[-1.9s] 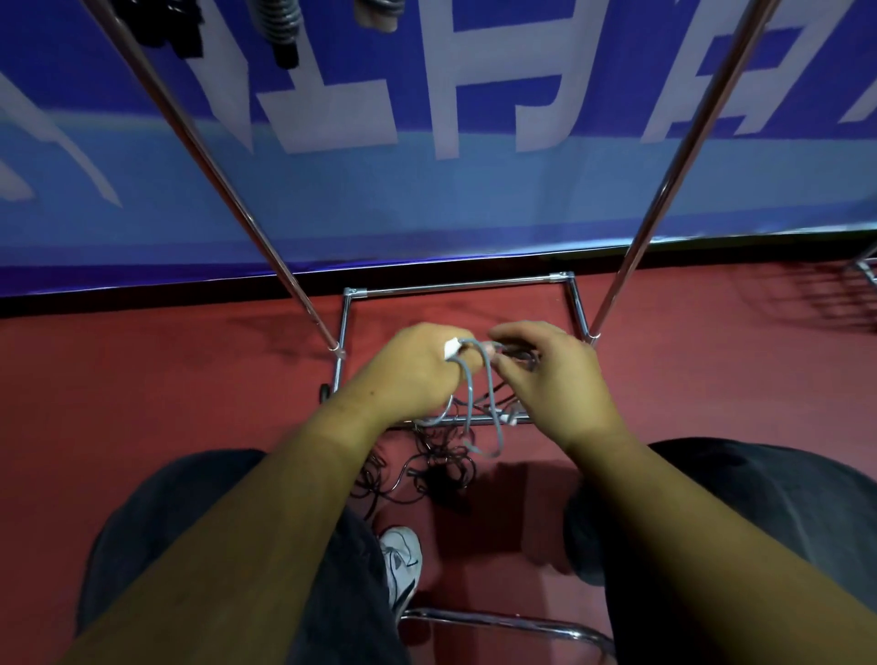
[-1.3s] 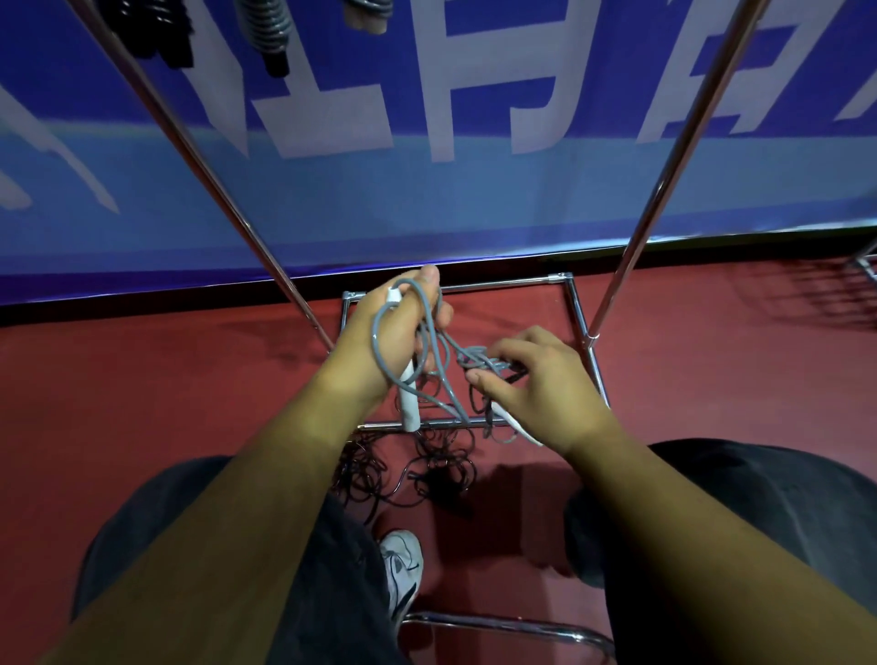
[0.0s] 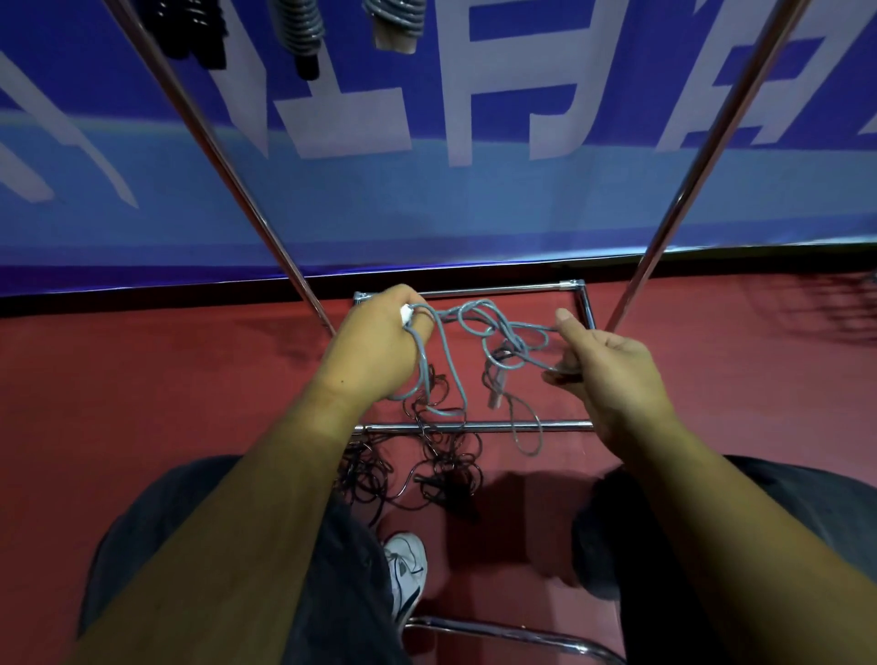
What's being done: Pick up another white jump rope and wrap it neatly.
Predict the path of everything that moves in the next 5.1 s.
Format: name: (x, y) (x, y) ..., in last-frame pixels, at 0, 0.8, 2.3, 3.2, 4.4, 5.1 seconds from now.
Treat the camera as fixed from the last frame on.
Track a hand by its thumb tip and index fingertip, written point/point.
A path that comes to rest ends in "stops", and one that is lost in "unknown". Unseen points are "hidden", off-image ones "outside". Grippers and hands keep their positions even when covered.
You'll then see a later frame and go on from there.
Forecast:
jump rope with white handles and grey cord: (474, 354) (473, 377) (486, 382) (487, 375) (476, 366) (496, 372)
left hand: (424, 314)/(433, 321) (488, 323)/(483, 347) (489, 335)/(489, 346) (471, 335)/(478, 338) (447, 341)/(455, 347) (499, 340)/(499, 350)
right hand: (558, 312)/(567, 355) (501, 352)/(490, 351) (529, 328)/(523, 316) (500, 342)/(523, 398) (588, 300)/(619, 327) (509, 351)/(499, 357)

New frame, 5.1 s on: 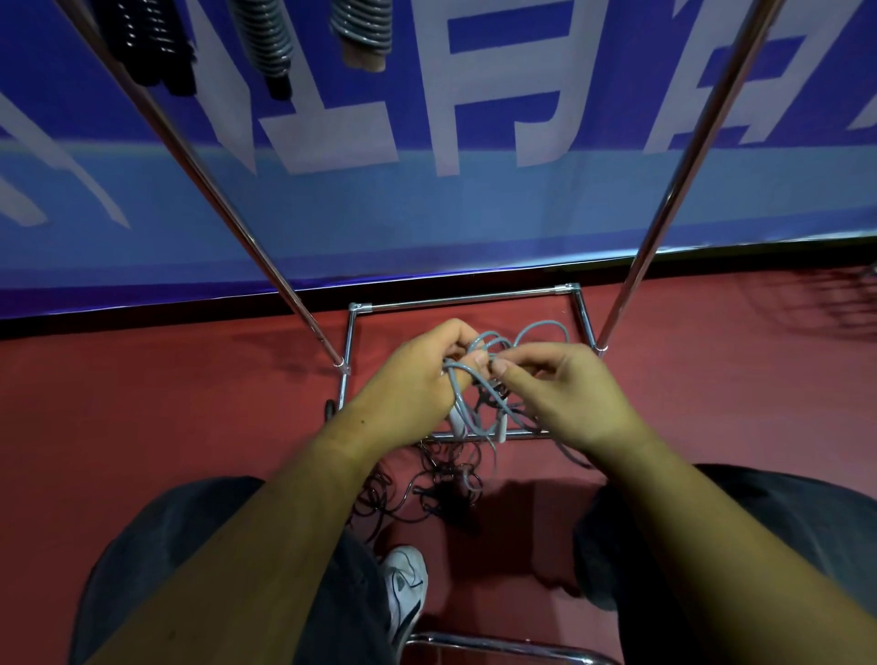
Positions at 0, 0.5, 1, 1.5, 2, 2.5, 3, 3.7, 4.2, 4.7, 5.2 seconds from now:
jump rope with white handles and grey cord: (482, 387) (462, 372) (476, 380) (447, 364) (480, 396) (451, 379) (474, 366) (470, 377) (468, 373) (458, 381) (458, 411)
left hand: (484, 354)/(484, 364) (439, 344)/(442, 351) (473, 350)/(477, 353) (421, 323)/(423, 328) (483, 351)/(490, 351) (431, 325)/(441, 315) (426, 313)/(451, 295) (427, 324)/(454, 310) (393, 330)/(422, 320) (387, 294)/(402, 293) (416, 345)/(448, 309)
right hand: (495, 365)/(485, 371) (535, 335)/(536, 385) (479, 381)/(489, 413) (544, 336)/(560, 351) (499, 338)/(488, 379) (544, 315)/(587, 344) (510, 378)/(510, 371) (506, 323)/(502, 326) (678, 279)/(682, 293) (574, 303)/(580, 321) (477, 384)/(458, 328)

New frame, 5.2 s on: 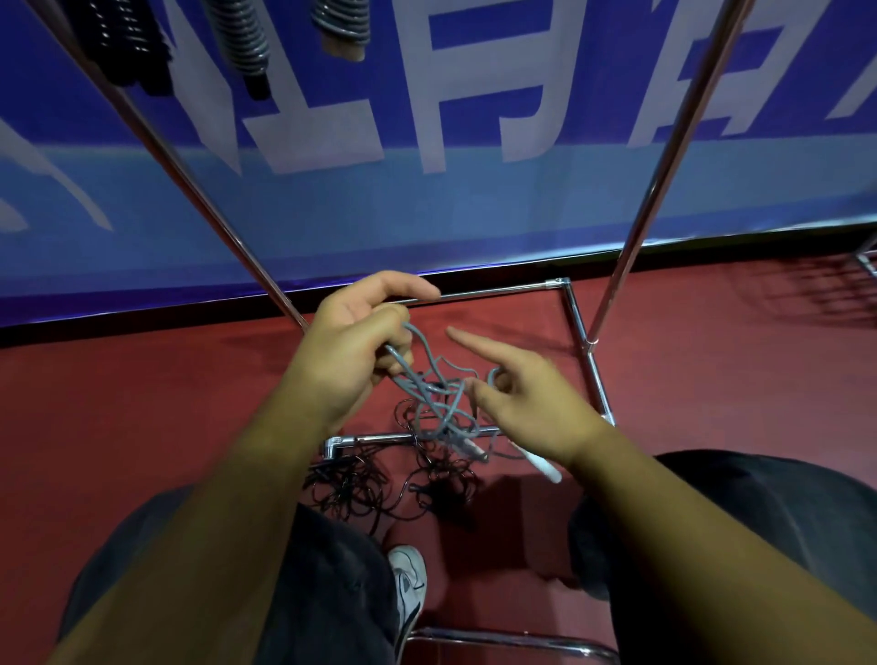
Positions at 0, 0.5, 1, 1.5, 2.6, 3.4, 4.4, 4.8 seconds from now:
jump rope with white handles and grey cord: (447, 406) (449, 449) (454, 419) (485, 397) (470, 386) (492, 410) (478, 424) (485, 418)
left hand: (403, 341)/(433, 304) (439, 379)/(492, 354) (427, 322)/(444, 317) (459, 401)/(469, 389) (423, 362)/(419, 385) (483, 368)/(493, 373) (476, 360)/(468, 390) (417, 368)/(421, 397)
right hand: (466, 378)/(445, 323) (451, 407)/(431, 387) (472, 359)/(497, 391) (508, 308)/(512, 350) (559, 274)/(578, 322) (494, 326)/(486, 364) (474, 360)/(474, 361) (595, 280)/(605, 321)

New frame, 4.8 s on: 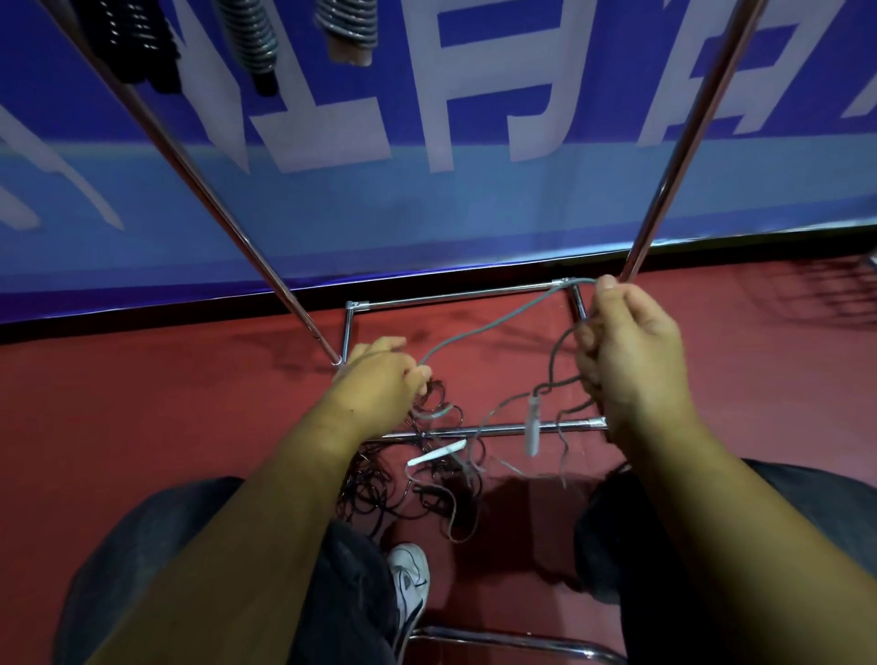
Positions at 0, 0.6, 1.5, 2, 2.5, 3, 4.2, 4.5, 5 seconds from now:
jump rope with white handles and grey cord: (491, 418) (494, 433) (513, 450) (502, 445) (467, 444) (484, 437) (479, 461) (478, 457) (482, 425)
left hand: (422, 368)/(426, 397) (501, 362)/(493, 377) (395, 437)/(409, 437) (514, 414)/(512, 430) (457, 432)/(444, 439) (477, 430)/(468, 425) (438, 457)/(433, 466) (449, 465)/(434, 471) (429, 434)/(446, 435)
right hand: (604, 280)/(614, 322) (540, 297)/(545, 332) (614, 287)/(585, 309) (536, 307)/(511, 333) (514, 348)/(513, 376) (499, 432)/(498, 401) (509, 429)/(511, 450) (510, 428)/(511, 449) (502, 380)/(504, 393)

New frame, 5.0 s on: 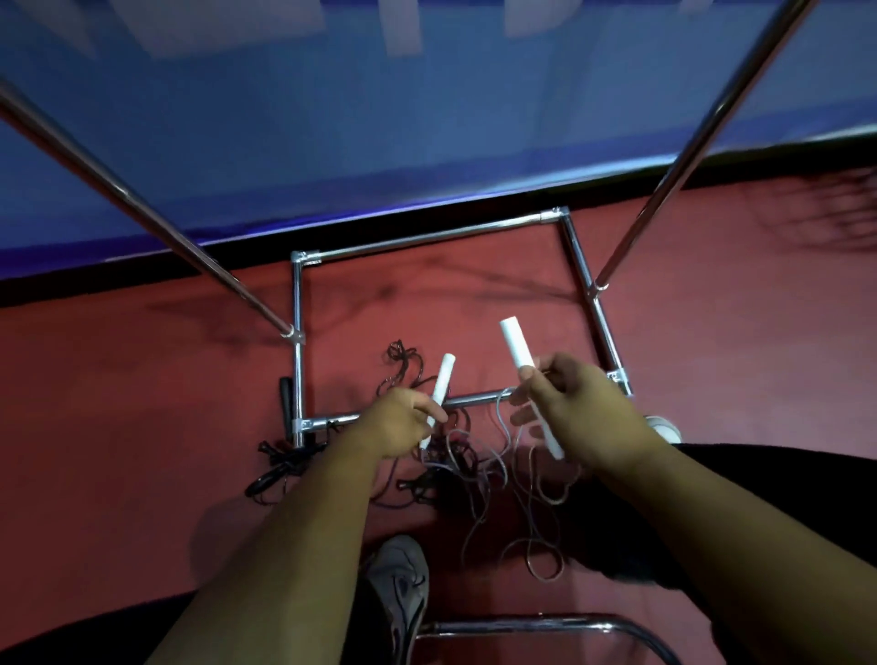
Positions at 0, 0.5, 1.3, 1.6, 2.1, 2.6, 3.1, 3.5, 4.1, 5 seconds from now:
jump rope with white handles and grey cord: (491, 418) (591, 394) (727, 368) (662, 418) (592, 477) (580, 442) (607, 458) (574, 352) (532, 259) (570, 301)
left hand: (418, 428)/(440, 427) (534, 440)/(539, 411) (728, 382)/(662, 373) (684, 300)/(688, 205) (597, 339)/(561, 401) (568, 343)/(519, 435) (589, 352)/(514, 475) (516, 276)/(527, 418) (458, 215)/(524, 336) (483, 250)/(547, 366)
right hand: (521, 366)/(524, 382) (610, 343)/(593, 368) (718, 349)/(664, 363) (624, 404)/(604, 411) (566, 477)/(568, 479) (606, 438)/(679, 481) (629, 448)/(692, 481) (745, 262)/(717, 349) (637, 345)/(566, 442) (511, 435)/(527, 473)

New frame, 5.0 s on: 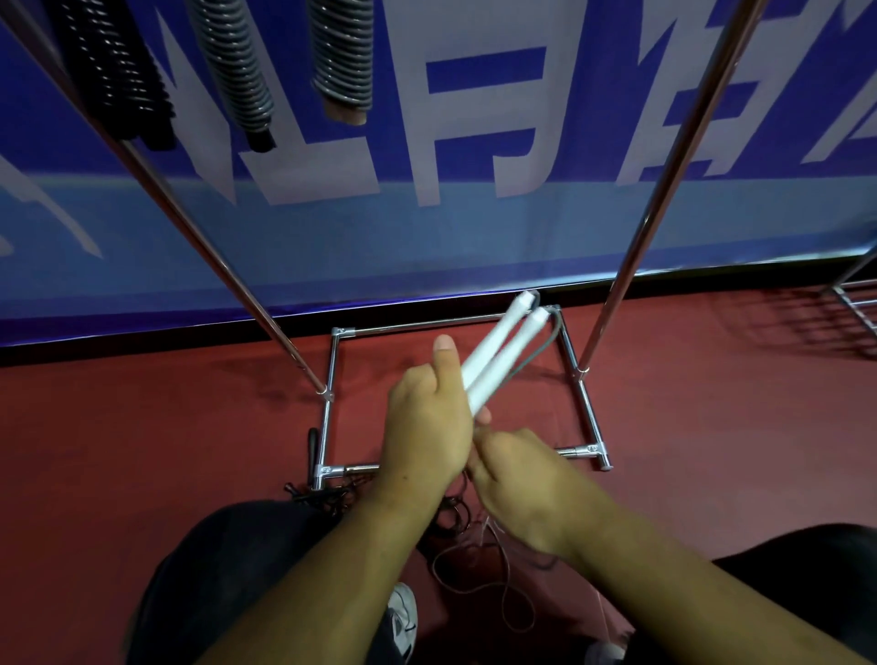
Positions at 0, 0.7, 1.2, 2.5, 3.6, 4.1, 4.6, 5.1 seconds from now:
jump rope with white handles and grey cord: (491, 363) (508, 384) (513, 376) (432, 343) (420, 335) (464, 380) (497, 439) (531, 465)
left hand: (441, 334)/(479, 400) (472, 345)/(470, 419) (476, 341)/(485, 417) (394, 319)/(424, 367) (383, 317)/(418, 360) (448, 343)/(434, 388) (486, 398)/(457, 440) (525, 428)/(480, 457)
right hand: (457, 439)/(467, 466) (454, 465)/(467, 492) (455, 455)/(473, 490) (446, 444)/(460, 446) (441, 436)/(463, 472) (442, 436)/(473, 475) (485, 429)/(485, 426) (481, 419)/(509, 451)

